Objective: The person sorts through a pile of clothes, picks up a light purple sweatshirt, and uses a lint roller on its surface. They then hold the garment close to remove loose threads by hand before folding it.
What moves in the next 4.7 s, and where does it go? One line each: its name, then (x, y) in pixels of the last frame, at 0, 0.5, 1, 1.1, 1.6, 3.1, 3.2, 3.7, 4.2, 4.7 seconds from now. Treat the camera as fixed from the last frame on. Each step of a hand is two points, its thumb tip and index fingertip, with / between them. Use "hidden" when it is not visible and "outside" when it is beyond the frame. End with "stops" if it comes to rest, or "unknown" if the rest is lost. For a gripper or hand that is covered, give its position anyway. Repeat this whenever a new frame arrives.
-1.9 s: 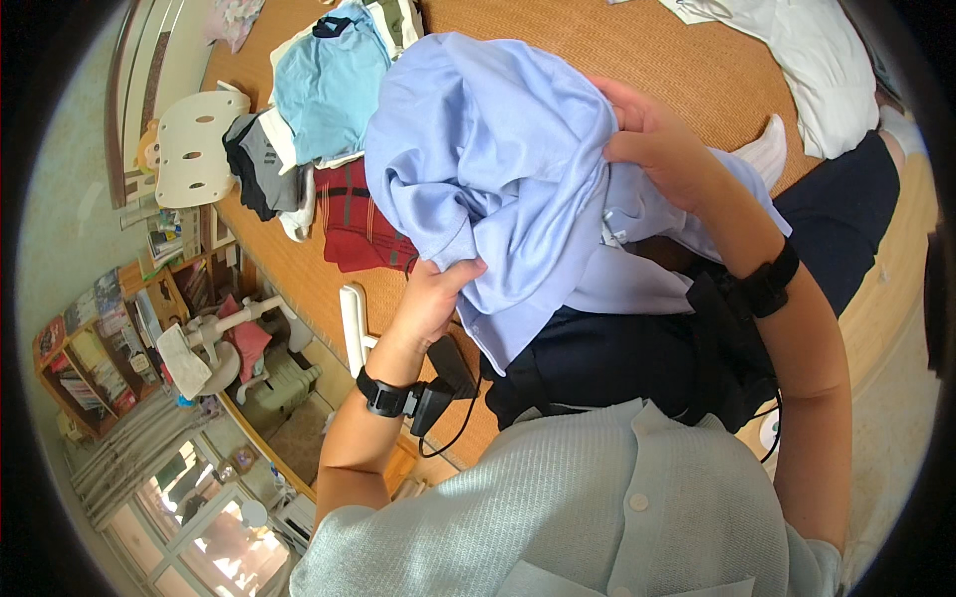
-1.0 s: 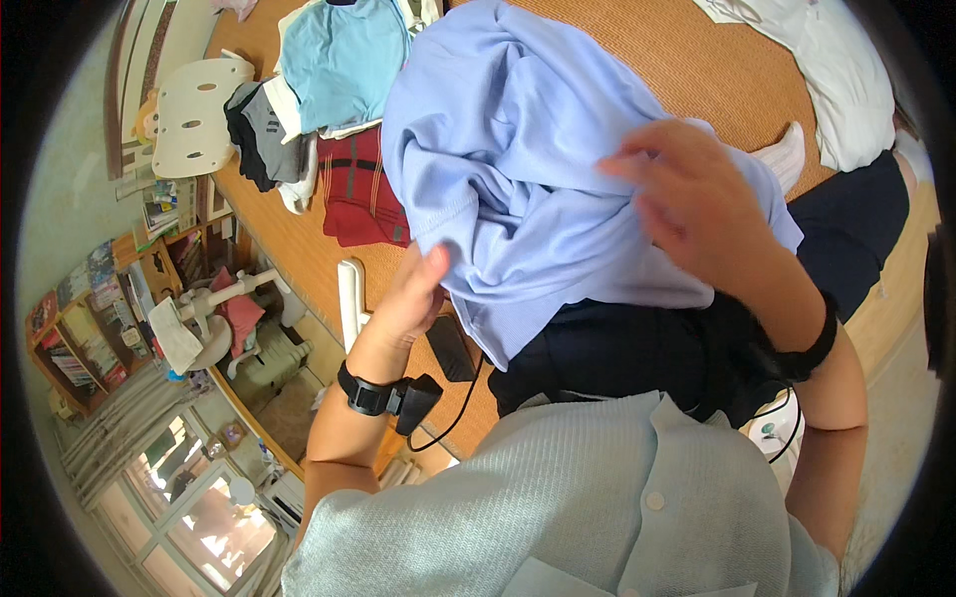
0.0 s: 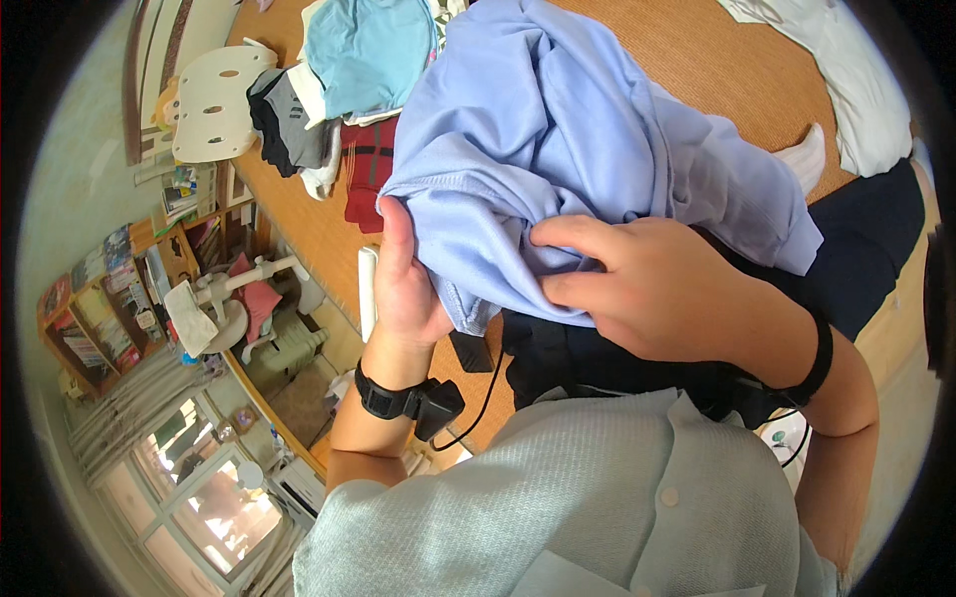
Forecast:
light purple sweatshirt: (556, 157) (542, 164) (601, 182) (620, 208) (588, 202) (594, 185) (590, 190) (615, 208) (628, 229) (625, 209)
left hand: (363, 204)/(461, 169) (431, 200)/(542, 169) (507, 176)/(687, 175) (510, 179)/(700, 177) (623, 229)/(719, 256) (579, 220)/(702, 235) (591, 245)/(704, 258) (535, 186)/(684, 198) (551, 183)/(694, 188) (561, 180)/(687, 171)
right hand: (597, 304)/(562, 290) (630, 230)/(593, 214) (662, 219)/(656, 216) (676, 218)/(682, 217) (693, 244)/(700, 239) (720, 205)/(732, 202) (708, 205)/(720, 200) (701, 218)/(712, 215) (756, 174)/(772, 176) (689, 206)/(701, 216)

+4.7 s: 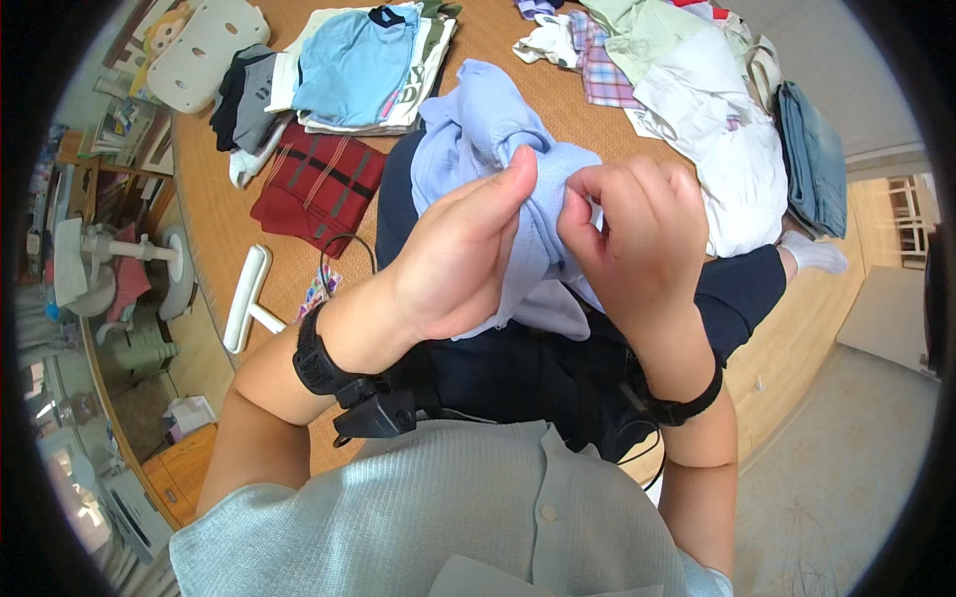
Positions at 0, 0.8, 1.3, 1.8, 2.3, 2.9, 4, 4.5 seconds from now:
light purple sweatshirt: (541, 187) (524, 173) (523, 178) (531, 185) (527, 182) (527, 180) (512, 198) (493, 198)
left hand: (516, 146)/(583, 171) (556, 190)/(583, 233) (551, 214)/(549, 244) (560, 246)/(564, 261) (544, 281)/(559, 272) (531, 282)/(564, 259) (470, 305)/(485, 292) (211, 37)/outside
right hand: (579, 200)/(588, 198) (599, 219)/(609, 213) (595, 242)/(592, 229) (612, 212)/(628, 218) (574, 203)/(573, 193) (573, 215)/(572, 208) (566, 210)/(574, 201) (586, 277)/(585, 254)

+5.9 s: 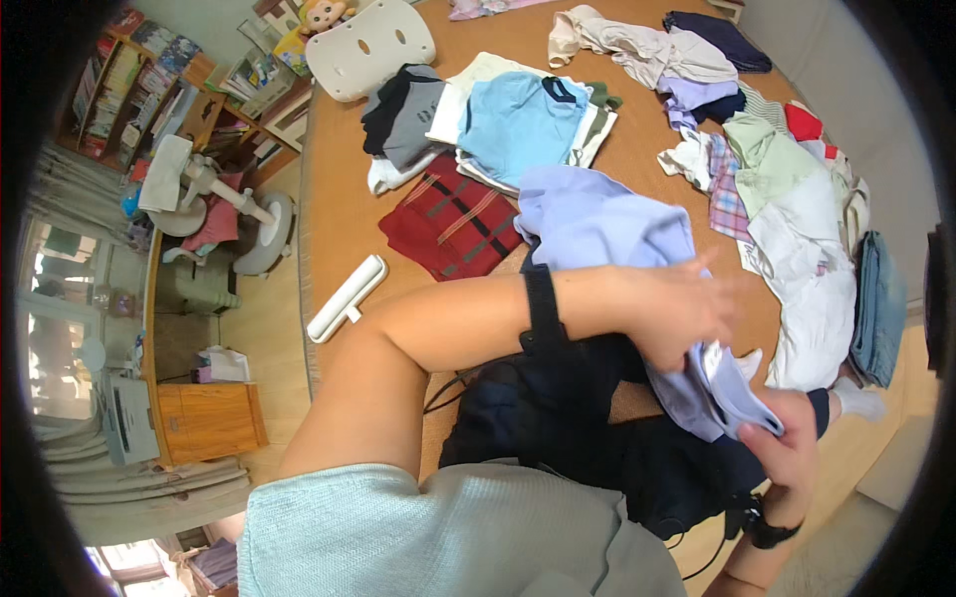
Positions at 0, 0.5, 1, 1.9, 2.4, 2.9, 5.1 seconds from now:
light purple sweatshirt: (627, 246) (772, 259) hidden (920, 331) (918, 349) (910, 379) (722, 469)
left hand: (687, 345)/(730, 331) (712, 79)/(719, 60) unknown
right hand: (740, 429)/(737, 407) (879, 359)/(883, 341) unknown

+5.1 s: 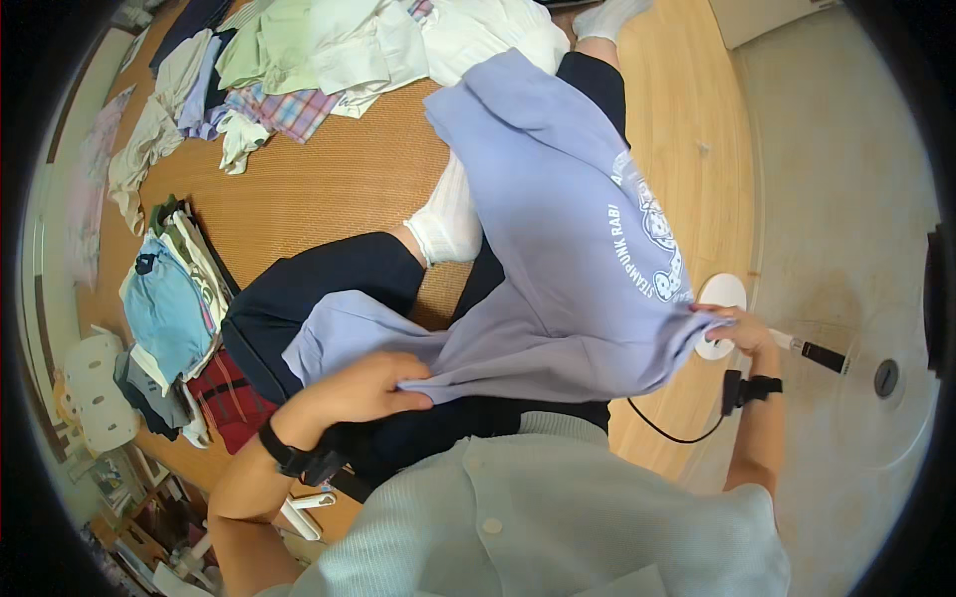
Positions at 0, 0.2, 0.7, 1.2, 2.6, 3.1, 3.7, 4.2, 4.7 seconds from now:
light purple sweatshirt: (560, 254) (556, 257) (557, 266) (555, 246) (549, 179) (568, 195) (561, 221) (565, 223) (556, 221)
left hand: (423, 411)/(421, 390) (400, 409)/(401, 386) (357, 400)/(372, 381) (355, 396)/(368, 375) (481, 54)/(486, 52) (543, 246)/(513, 234) (547, 318)/(544, 293) (536, 166)/(520, 147) (503, 206)/(477, 155)
right hand: (713, 328)/(705, 319) (685, 337)/(674, 327) (542, 167)/(527, 137) (567, 74)/(571, 68) (604, 350)/(585, 315) (628, 333)/(632, 290) (647, 351)/(629, 329) (628, 304)/(627, 273) (632, 333)/(637, 316)

